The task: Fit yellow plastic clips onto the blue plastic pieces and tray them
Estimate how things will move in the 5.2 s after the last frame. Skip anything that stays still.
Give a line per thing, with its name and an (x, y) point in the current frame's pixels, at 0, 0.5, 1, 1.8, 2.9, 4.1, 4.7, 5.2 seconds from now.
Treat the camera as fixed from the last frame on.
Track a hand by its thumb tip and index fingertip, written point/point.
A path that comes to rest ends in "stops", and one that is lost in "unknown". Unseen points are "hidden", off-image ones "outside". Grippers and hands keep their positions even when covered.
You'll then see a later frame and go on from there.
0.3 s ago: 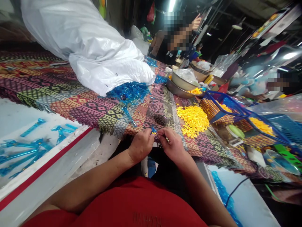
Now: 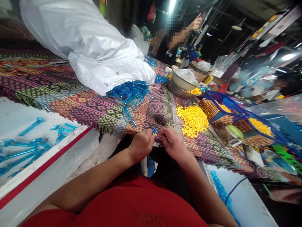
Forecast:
translucent blue plastic piece: (153, 132) (153, 133) (154, 135) (154, 137) (150, 146) (154, 140) (153, 139) (152, 136)
small yellow plastic clip: hidden hidden hidden hidden (185, 130) (156, 136) hidden hidden
left hand: (154, 137)/(153, 138) (154, 137)/(154, 141) (156, 138)/(155, 141) (154, 141)/(156, 142) (157, 138)/(156, 137) (157, 140)/(158, 141) (157, 140)/(158, 139) (155, 138)/(155, 140)
right hand: (162, 134)/(158, 135) (161, 134)/(158, 135) (161, 137)/(156, 135) (160, 136)/(155, 134) (184, 132)/(181, 133) (160, 138)/(156, 137) (159, 138)/(155, 141) (156, 138)/(153, 141)

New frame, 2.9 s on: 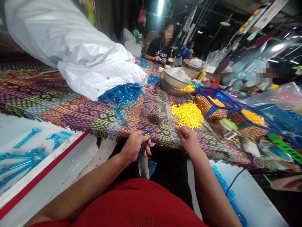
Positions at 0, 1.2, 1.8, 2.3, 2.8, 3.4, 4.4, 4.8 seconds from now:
translucent blue plastic piece: (143, 147) (146, 140) (146, 139) (145, 136) (139, 134) (112, 145) (112, 145) (117, 145)
translucent blue plastic piece: (122, 118) (122, 118) (122, 118) (122, 118) (122, 118) (120, 115) (132, 123) (123, 117)
small yellow plastic clip: (147, 136) (147, 136) (146, 136) hidden hidden (116, 133) (114, 131) (119, 132)
small yellow plastic clip: (178, 128) (149, 136) hidden hidden hidden hidden hidden hidden
right hand: (176, 130)/(174, 131) (153, 138)/(148, 137) (151, 138)/(148, 141) (148, 138)/(146, 142) (140, 138)/(139, 140) (122, 121)/(122, 116) (136, 123)/(134, 123) (124, 120)/(124, 119)

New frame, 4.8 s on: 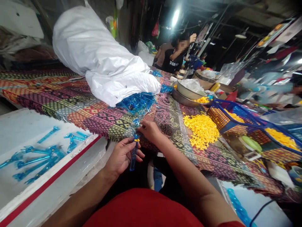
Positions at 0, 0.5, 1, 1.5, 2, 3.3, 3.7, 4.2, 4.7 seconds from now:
translucent blue plastic piece: (134, 153) (118, 123) (120, 118) stops
translucent blue plastic piece: hidden (146, 108) (151, 124) (148, 126) (146, 130) stops
small yellow plastic clip: (137, 140) (117, 111) (119, 108) (119, 109) (119, 106) (122, 107) stops
left hand: (137, 143)/(137, 141) (119, 114)/(118, 113) (120, 111)/(119, 110) (120, 111)/(120, 110) (120, 109)/(120, 108) (122, 110)/(122, 109) stops
right hand: (139, 128)/(139, 126) (148, 109)/(148, 107) (155, 129)/(155, 127) (148, 125)/(147, 121) (141, 115)/(139, 111) (151, 109)/(149, 108) (153, 109)/(151, 110) (150, 110)/(149, 110) (145, 109)/(144, 108)

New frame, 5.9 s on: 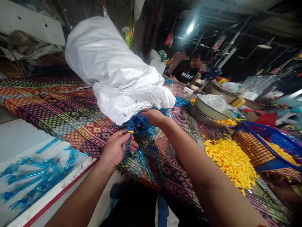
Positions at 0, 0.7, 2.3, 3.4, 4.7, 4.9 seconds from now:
translucent blue plastic piece: (128, 146) (127, 146) (128, 143) (126, 149) outside outside
translucent blue plastic piece: hidden hidden hidden (167, 140) outside outside
small yellow plastic clip: (131, 132) (131, 133) (130, 132) (129, 134) (193, 210) (204, 226)
left hand: (132, 135)/(130, 132) (132, 136)/(130, 132) (130, 135)/(131, 136) (131, 137)/(129, 134) outside/(190, 202) outside/(204, 217)
right hand: (149, 119)/(139, 117) (153, 123)/(145, 121) outside (172, 144)/(170, 142) outside/(201, 199) outside/(208, 208)

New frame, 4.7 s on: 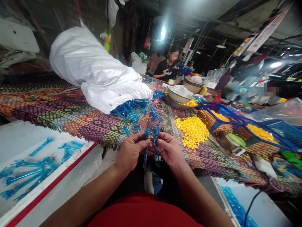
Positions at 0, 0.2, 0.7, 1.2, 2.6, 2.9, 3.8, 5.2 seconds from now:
translucent blue plastic piece: (147, 148) (151, 153) (144, 152) (140, 154) (155, 150) (154, 149) (147, 152) (156, 155)
translucent blue plastic piece: (156, 145) (159, 148) (164, 145) (157, 143) (157, 143) (157, 143) (159, 149) (161, 152)
small yellow plastic clip: (151, 137) (155, 141) (147, 139) (143, 140) (158, 149) (156, 147) (151, 143) (159, 146)
left hand: (152, 141)/(151, 136) (157, 146)/(156, 139) (149, 142)/(147, 141) (146, 142)/(146, 146) (159, 152)/(158, 155) (157, 148)/(157, 152) (152, 150)/(153, 140) (160, 154)/(162, 146)
right hand: (158, 141)/(157, 134) (160, 143)/(159, 136) (160, 140)/(160, 137) (164, 136)/(162, 136) (164, 150)/(165, 155) (167, 147)/(167, 151) (159, 143)/(157, 136) (164, 149)/(164, 146)

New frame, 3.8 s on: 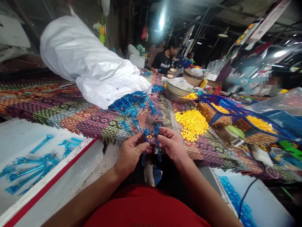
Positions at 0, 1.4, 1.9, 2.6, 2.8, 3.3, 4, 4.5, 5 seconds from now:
translucent blue plastic piece: (145, 145) (154, 148) (156, 144) (152, 149) (151, 149) (154, 147) (156, 138) (144, 134) (148, 139)
translucent blue plastic piece: (158, 142) (159, 145) (158, 142) (154, 147) (153, 147) (155, 145) (158, 136) (145, 133) (149, 138)
small yellow plastic clip: (149, 136) (157, 140) (157, 138) (156, 136) (156, 137) (161, 133) (160, 130) (144, 129) (148, 138)
left hand: (150, 143)/(151, 134) (158, 146)/(160, 139) (159, 147)/(161, 143) (155, 143)/(157, 133) (154, 142)/(153, 131) (154, 147)/(154, 139) (152, 146)/(153, 150) (150, 134)/(150, 133) (157, 143)/(153, 142)
right hand: (157, 136)/(156, 129) (162, 142)/(162, 139) (161, 144)/(162, 142) (156, 142)/(157, 147) (154, 143)/(156, 146) (158, 140)/(157, 140) (154, 139)/(153, 142) (146, 151)/(146, 156) (149, 158)/(148, 166)

